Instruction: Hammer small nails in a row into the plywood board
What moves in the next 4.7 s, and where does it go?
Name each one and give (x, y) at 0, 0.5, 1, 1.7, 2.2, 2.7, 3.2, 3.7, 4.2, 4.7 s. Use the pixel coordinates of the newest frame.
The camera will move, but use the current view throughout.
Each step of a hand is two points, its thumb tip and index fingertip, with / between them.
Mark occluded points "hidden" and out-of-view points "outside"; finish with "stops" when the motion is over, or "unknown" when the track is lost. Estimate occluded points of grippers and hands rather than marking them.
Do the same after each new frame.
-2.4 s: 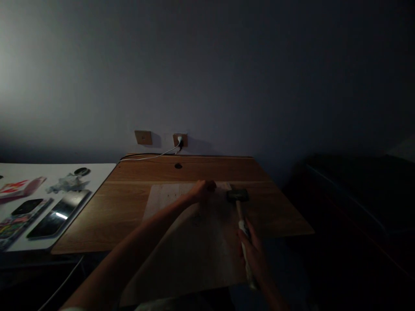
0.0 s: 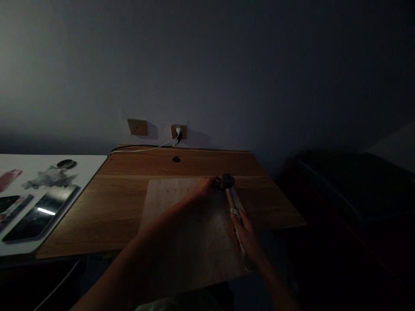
left hand: (218, 190)/(222, 183) (218, 189)/(222, 183) (217, 189)/(221, 183) (204, 208)/(205, 207) (200, 209)/(204, 213) (207, 185)/(212, 186) (208, 188)/(212, 187) (209, 187)/(212, 187) (209, 188)/(212, 183) (209, 187)/(212, 181)

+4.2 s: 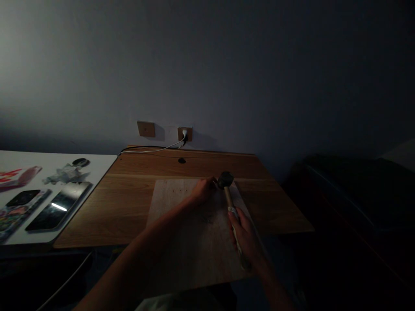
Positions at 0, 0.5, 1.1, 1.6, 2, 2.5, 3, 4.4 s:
black-headed mallet with pale handle: (231, 208) (231, 209) (229, 210) (229, 211) (237, 223) (237, 225) (237, 225) (223, 211)
left hand: (214, 189)/(217, 184) (214, 188)/(218, 183) (214, 189)/(218, 183) (214, 188)/(218, 183) (210, 207)/(215, 203) (204, 200)/(208, 203) (203, 190)/(208, 188) (205, 191)/(210, 182)
right hand: (228, 210)/(227, 217) (228, 211)/(228, 218) (227, 212)/(225, 217) (226, 213)/(226, 219) (236, 225)/(234, 228) (236, 227)/(233, 229) (235, 228)/(233, 229) (220, 213)/(220, 221)

